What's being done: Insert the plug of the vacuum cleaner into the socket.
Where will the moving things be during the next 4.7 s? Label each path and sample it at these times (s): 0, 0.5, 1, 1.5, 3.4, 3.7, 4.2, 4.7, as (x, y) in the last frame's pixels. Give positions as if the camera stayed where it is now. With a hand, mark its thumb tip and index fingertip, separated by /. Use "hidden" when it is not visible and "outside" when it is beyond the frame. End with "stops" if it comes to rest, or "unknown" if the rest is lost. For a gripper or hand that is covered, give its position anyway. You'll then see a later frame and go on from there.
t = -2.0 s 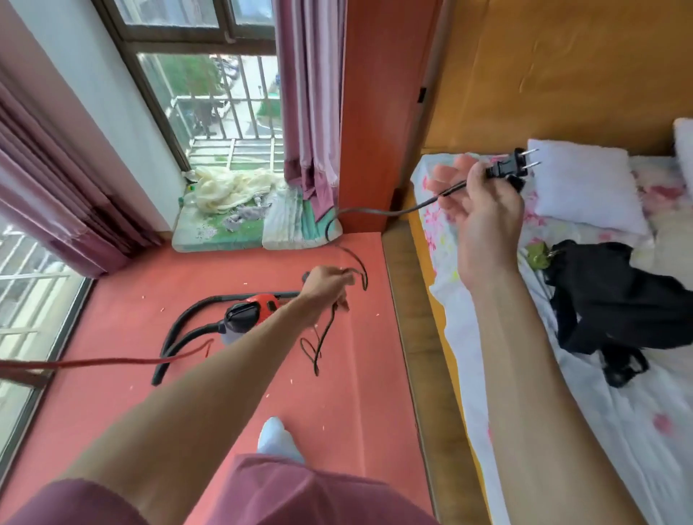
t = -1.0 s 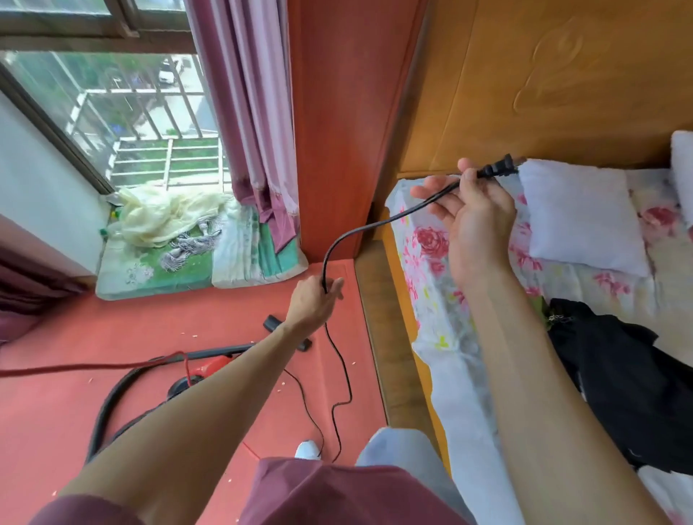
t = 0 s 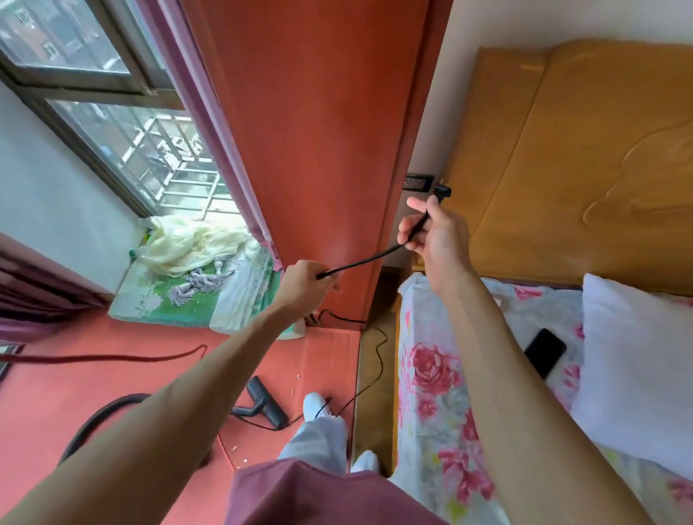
black power plug with cord: (441, 194) (426, 187) (434, 167) (424, 165) (416, 173) (415, 169) (421, 166) (422, 169)
left hand: (336, 272)/(337, 290) (401, 258)/(391, 274) (412, 235)/(421, 241) (410, 221)/(413, 226) (399, 226)/(403, 226) (400, 224)/(403, 228) (402, 219)/(404, 221) (415, 260)/(408, 269)
right hand: (427, 200)/(405, 202) (422, 204)/(412, 208) (426, 187)/(420, 189) (412, 186)/(405, 190) (411, 185)/(405, 193) (410, 182)/(405, 191) (405, 185)/(408, 188) (422, 218)/(421, 223)

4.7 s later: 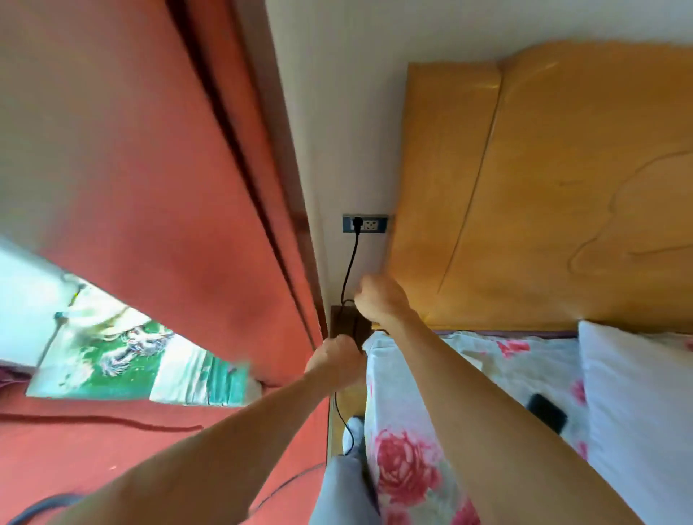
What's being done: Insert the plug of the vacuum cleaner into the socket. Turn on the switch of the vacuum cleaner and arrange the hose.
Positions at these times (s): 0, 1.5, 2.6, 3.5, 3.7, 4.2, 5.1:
left hand: (356, 354)/(349, 363) outside outside outside outside outside outside
right hand: (363, 291)/(364, 294) outside outside outside outside outside outside

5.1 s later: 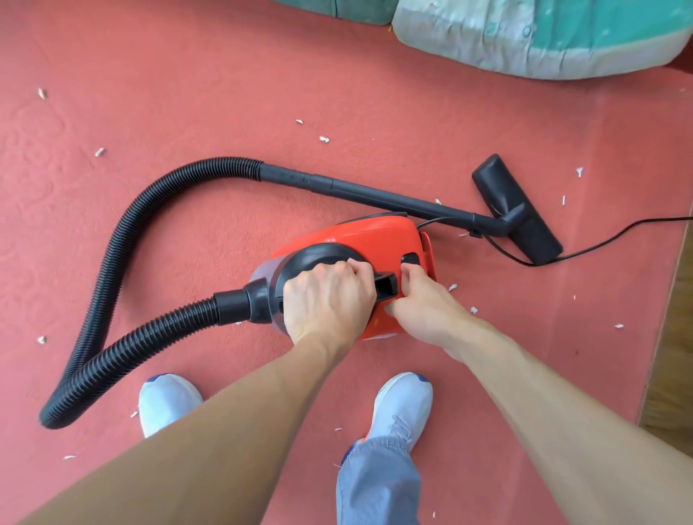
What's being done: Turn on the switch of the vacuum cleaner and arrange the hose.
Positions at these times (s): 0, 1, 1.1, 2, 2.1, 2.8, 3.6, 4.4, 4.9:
black vacuum hose with wand and nozzle: (260, 170) (239, 172) (239, 174) (207, 191) (195, 192) (90, 119) outside hidden hidden
left hand: (349, 256)/(341, 290) (60, 377)/(62, 390) (56, 396)/(41, 410) outside outside unknown
right hand: (393, 305)/(401, 262) (131, 347)/(134, 334) (108, 369)/(112, 349) outside outside unknown

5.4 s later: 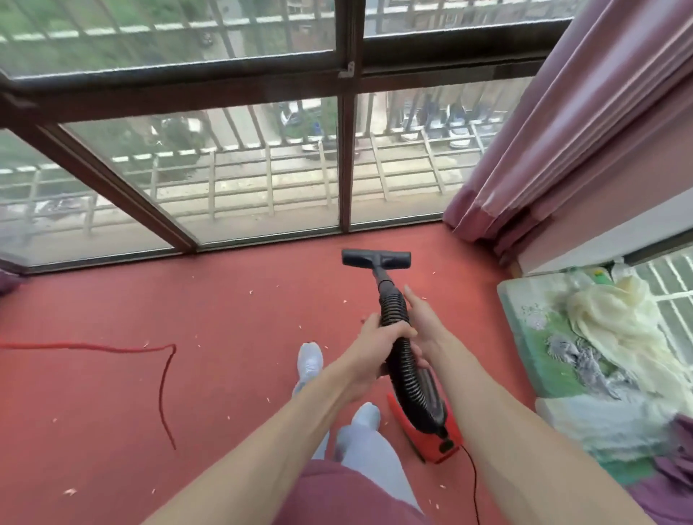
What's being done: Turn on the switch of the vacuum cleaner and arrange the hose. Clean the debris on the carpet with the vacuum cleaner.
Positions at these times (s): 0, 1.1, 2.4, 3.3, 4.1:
red and black vacuum cleaner body: (430, 424) (436, 435) (410, 491) stops
black vacuum hose with wand and nozzle: (392, 300) outside outside outside outside
left hand: (414, 338)/(406, 325) outside outside outside outside
right hand: (399, 283)/(370, 312) (319, 487)/(332, 483) outside outside outside

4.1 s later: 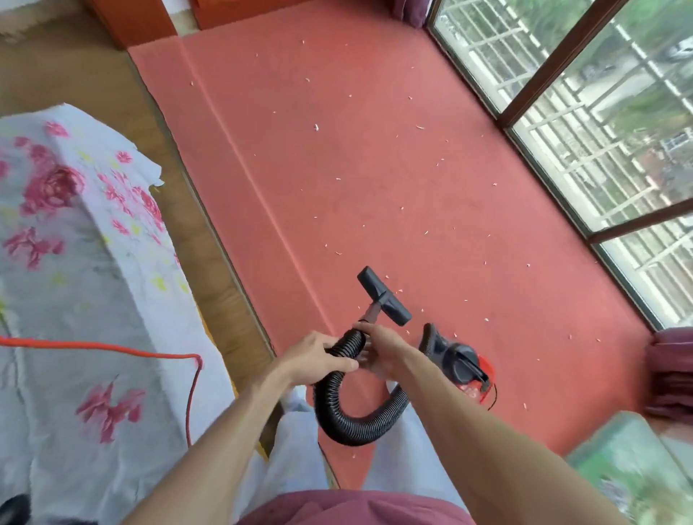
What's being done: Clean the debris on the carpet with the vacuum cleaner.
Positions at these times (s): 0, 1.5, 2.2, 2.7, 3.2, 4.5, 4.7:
black vacuum hose with wand and nozzle: (353, 341) (305, 308) (327, 307) (342, 303) (345, 303) (356, 279) (357, 263)
left hand: (356, 365)/(357, 358) (293, 317)/(306, 309) (320, 313)/(323, 319) (334, 304)/(340, 307) (337, 302)/(339, 305) (347, 276)/(355, 270) (352, 258)/(360, 256)
right hand: (349, 329)/(354, 337) (310, 306)/(308, 307) (334, 301)/(325, 308) (348, 304)/(334, 309) (351, 305)/(341, 308) (361, 287)/(354, 284) (360, 275)/(353, 263)

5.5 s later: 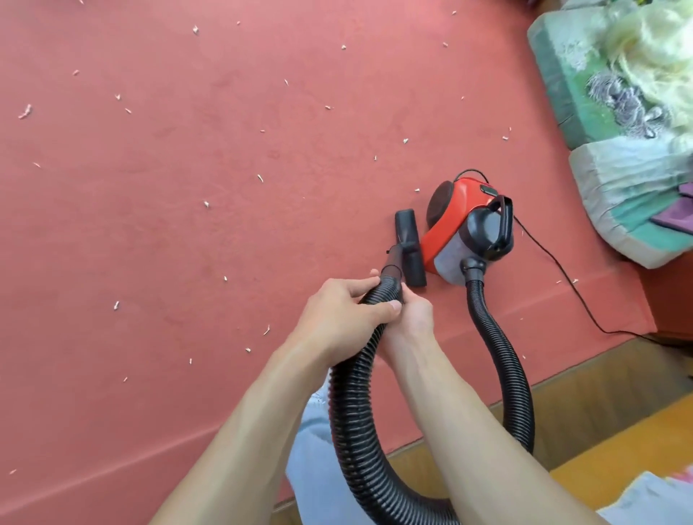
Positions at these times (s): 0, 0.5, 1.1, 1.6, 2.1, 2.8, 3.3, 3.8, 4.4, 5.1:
black vacuum hose with wand and nozzle: (388, 288) (346, 257) (321, 221) (334, 262) (387, 268) (389, 311) (408, 332) (382, 353) (394, 292) (380, 284)
left hand: (406, 303)/(391, 276) (355, 264)/(351, 249) (324, 217)/(326, 209) (332, 266)/(339, 264) (398, 271)/(395, 276) (405, 336)/(393, 353) (442, 372)/(428, 380) (407, 406)/(394, 405) (421, 353)/(414, 333) (366, 325)/(386, 362)
right hand: (395, 284)/(371, 278) (357, 260)/(334, 262) (334, 229)/(309, 223) (348, 252)/(323, 262) (387, 261)/(375, 265) (387, 304)/(372, 318) (402, 325)/(396, 340) (377, 346)/(372, 356) (391, 279)/(386, 293) (367, 276)/(363, 284)

